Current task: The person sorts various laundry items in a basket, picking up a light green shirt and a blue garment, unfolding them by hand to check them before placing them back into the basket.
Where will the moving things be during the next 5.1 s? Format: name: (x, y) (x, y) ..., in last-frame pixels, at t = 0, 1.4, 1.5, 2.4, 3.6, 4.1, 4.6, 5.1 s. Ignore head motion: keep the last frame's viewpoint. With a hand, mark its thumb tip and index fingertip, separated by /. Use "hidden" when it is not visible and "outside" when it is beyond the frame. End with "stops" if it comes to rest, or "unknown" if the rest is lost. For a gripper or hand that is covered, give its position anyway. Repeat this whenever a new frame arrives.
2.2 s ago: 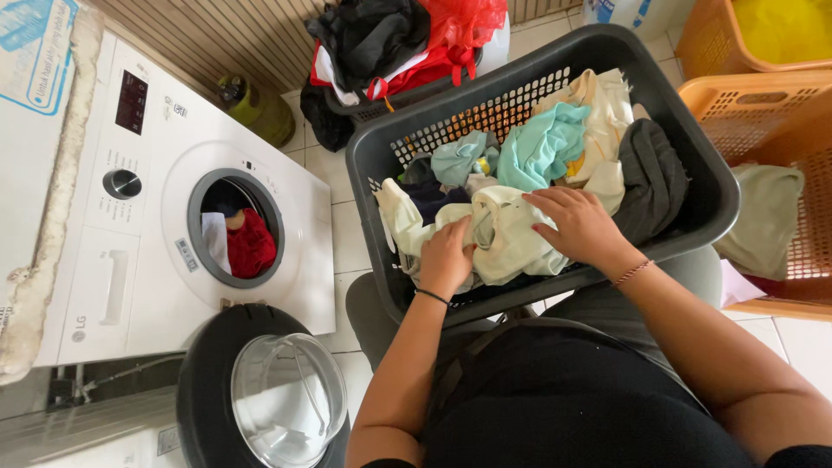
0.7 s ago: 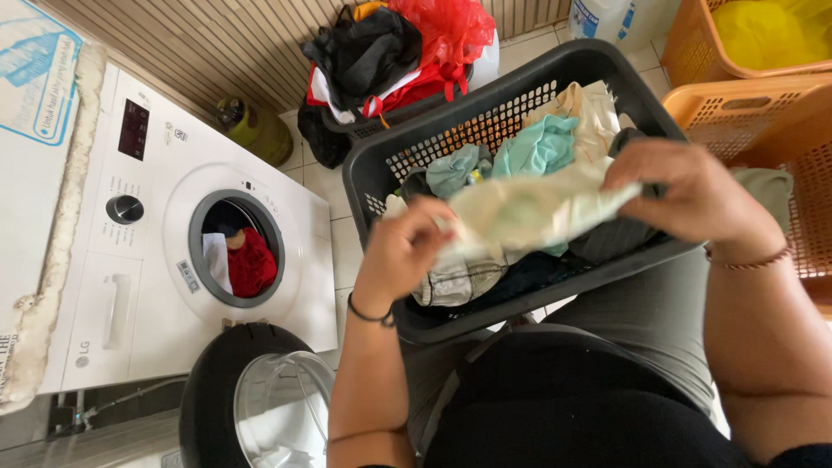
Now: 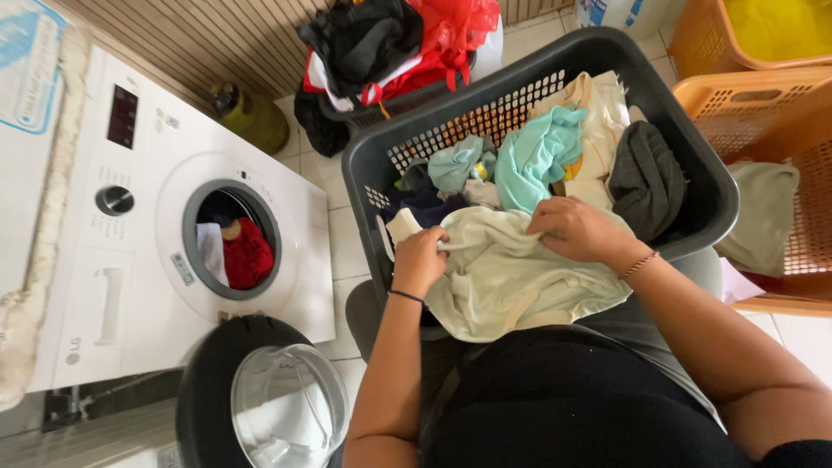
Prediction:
light green shirt: (514, 276) (504, 284) (493, 271) (486, 222) (390, 265) (392, 266) (354, 274) (287, 258)
left hand: (449, 255)/(445, 236) (423, 244)/(404, 239) (393, 220)/(378, 218) (529, 251)/(471, 185) (468, 263)/(408, 204) (418, 256)/(387, 217) (421, 258)/(376, 222) (343, 253)/(298, 251)
right hand: (544, 241)/(532, 235) (621, 223)/(628, 211) (630, 196)/(638, 178) (566, 155)/(565, 161) (482, 260)/(467, 241) (504, 254)/(471, 214) (473, 276)/(440, 227) (443, 263)/(413, 235)

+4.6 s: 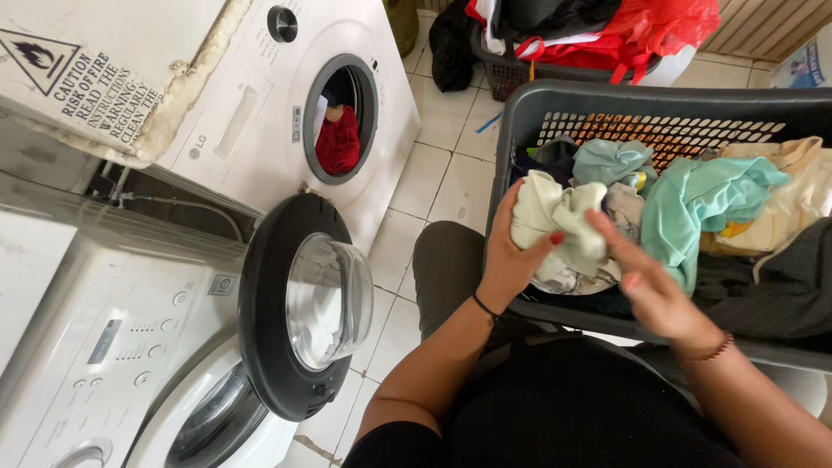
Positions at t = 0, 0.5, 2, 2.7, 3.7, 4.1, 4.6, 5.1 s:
light green shirt: (559, 221) (472, 182) (337, 102) stops
navy blue t-shirt: (557, 191) (557, 191) (557, 191) (557, 191) (564, 189) (608, 192) (612, 197) (645, 185)
left hand: (556, 237)/(524, 181) (469, 193)/(421, 169) (436, 146)/(438, 130) (538, 176)/(536, 164) (545, 185)/(519, 161) (547, 225)/(539, 182) (550, 214)/(550, 207) (541, 151)/(545, 147)
right hand: (631, 282)/(600, 218) (595, 254)/(556, 211) (590, 318)/(593, 304) (635, 342)/(631, 310) (583, 216)/(585, 201) (670, 185)/(658, 181) (667, 190)/(658, 189) (707, 187)/(694, 191)

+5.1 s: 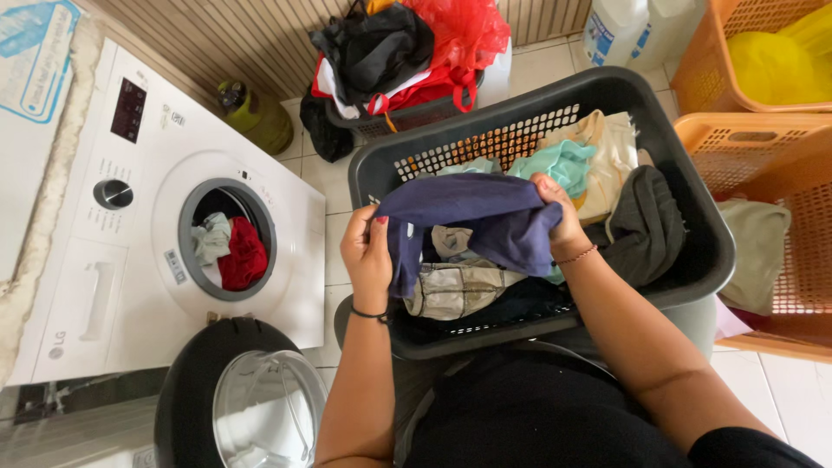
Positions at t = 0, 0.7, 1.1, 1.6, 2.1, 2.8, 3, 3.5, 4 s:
navy blue t-shirt: (471, 214) (560, 211) (544, 208) (493, 217) (477, 225) (510, 242) (492, 230) (478, 229) (475, 222)
left hand: (383, 218)/(386, 212) (408, 188)/(414, 179) (403, 183)/(412, 170) (506, 311)/(494, 272) (450, 269)/(454, 263) (335, 213)/(345, 204) (390, 184)/(353, 149) (502, 336)/(493, 297) (470, 276)/(473, 271)
right hand: (541, 181)/(534, 189) (687, 160)/(688, 177) (693, 161)/(698, 179) (484, 282)/(485, 283) (530, 281)/(518, 228) (706, 165)/(701, 171) (576, 159)/(581, 112) (552, 309)/(546, 297) (555, 260)/(555, 254)

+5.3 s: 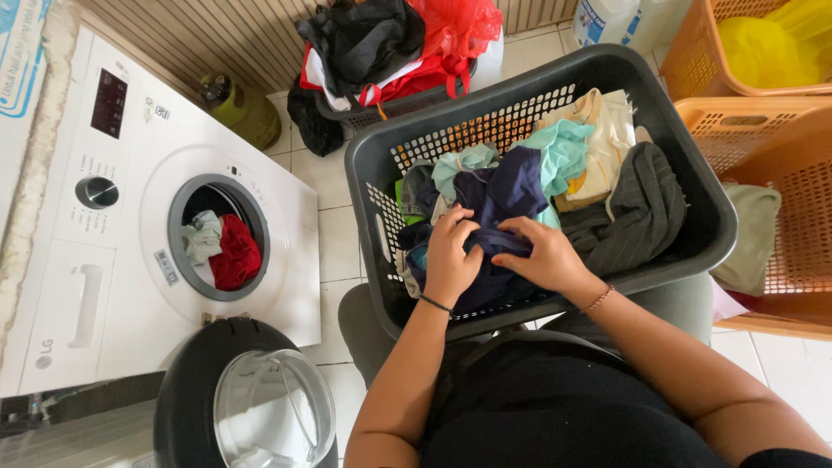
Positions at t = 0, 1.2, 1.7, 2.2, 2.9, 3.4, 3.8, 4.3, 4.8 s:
navy blue t-shirt: (494, 221) (492, 229) (493, 246) (503, 253) (490, 244) (491, 248) (489, 248) (495, 248) (504, 240)
left hand: (475, 244)/(474, 229) (477, 240)/(471, 229) (468, 235)/(468, 226) (468, 250)/(471, 231) (476, 236)/(475, 226) (479, 249)/(475, 240) (478, 246)/(479, 235) (477, 247)/(478, 233) (460, 228)/(434, 214)
right hand: (500, 261)/(504, 229) (519, 241)/(516, 226) (518, 267)/(522, 228) (529, 238)/(517, 224) (500, 271)/(497, 260) (501, 253)/(493, 229) (500, 257)/(503, 242) (516, 237)/(517, 239) (572, 208)/(576, 208)

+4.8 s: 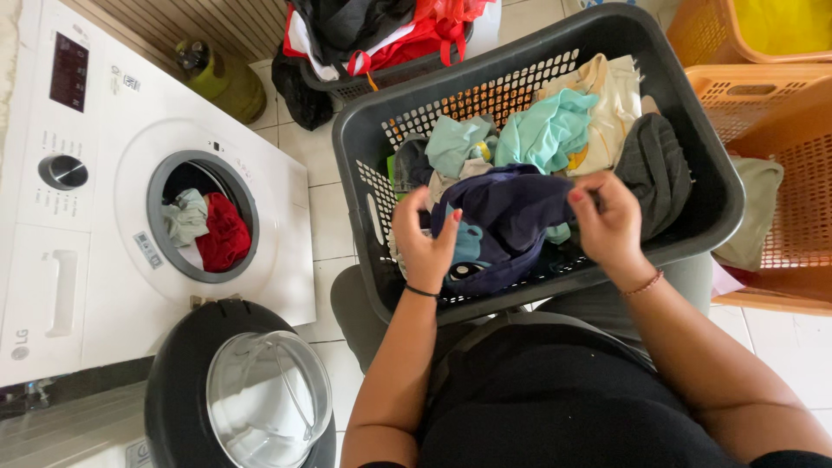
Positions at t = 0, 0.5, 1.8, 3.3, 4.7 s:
navy blue t-shirt: (501, 224) (489, 219) (534, 200) (533, 208) (541, 213)
left hand: (455, 212)/(427, 199) (462, 212)/(464, 214) (490, 245)/(490, 238) (525, 255)/(491, 244) (435, 218)/(439, 216)
right hand: (572, 189)/(576, 189) (496, 252)/(490, 241) (648, 158)/(688, 115) (549, 217)/(566, 212) (665, 154)/(668, 147)

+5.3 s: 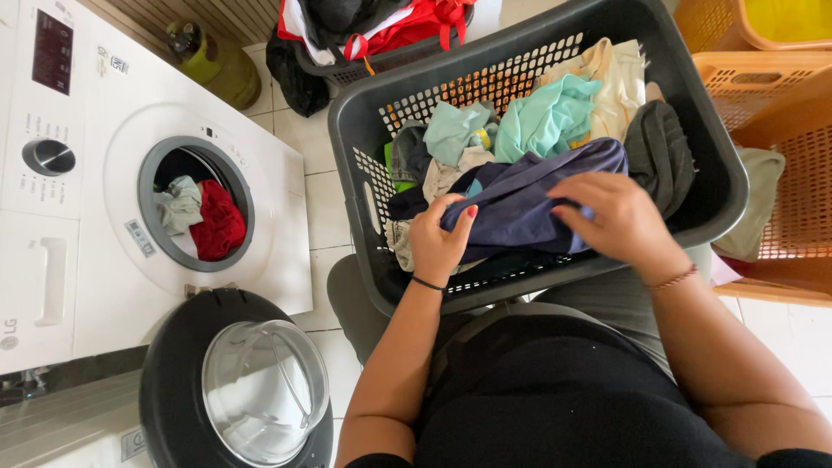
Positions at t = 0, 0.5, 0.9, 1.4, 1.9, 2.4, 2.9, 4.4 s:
navy blue t-shirt: (533, 202) (539, 200) (534, 209) (521, 208) (527, 209) (519, 209) (527, 211) (520, 216)
left hand: (475, 209)/(461, 204) (492, 217)/(483, 196) (486, 211)/(485, 209) (488, 216)/(488, 214) (491, 220)/(490, 205) (516, 253)/(521, 241) (458, 212)/(460, 208) (468, 228)/(456, 225)
right hand: (558, 212)/(556, 194) (519, 250)/(517, 243) (540, 263)/(543, 261) (538, 230)/(535, 225) (563, 239)/(561, 237) (539, 264)/(541, 259) (525, 263)/(524, 251) unknown

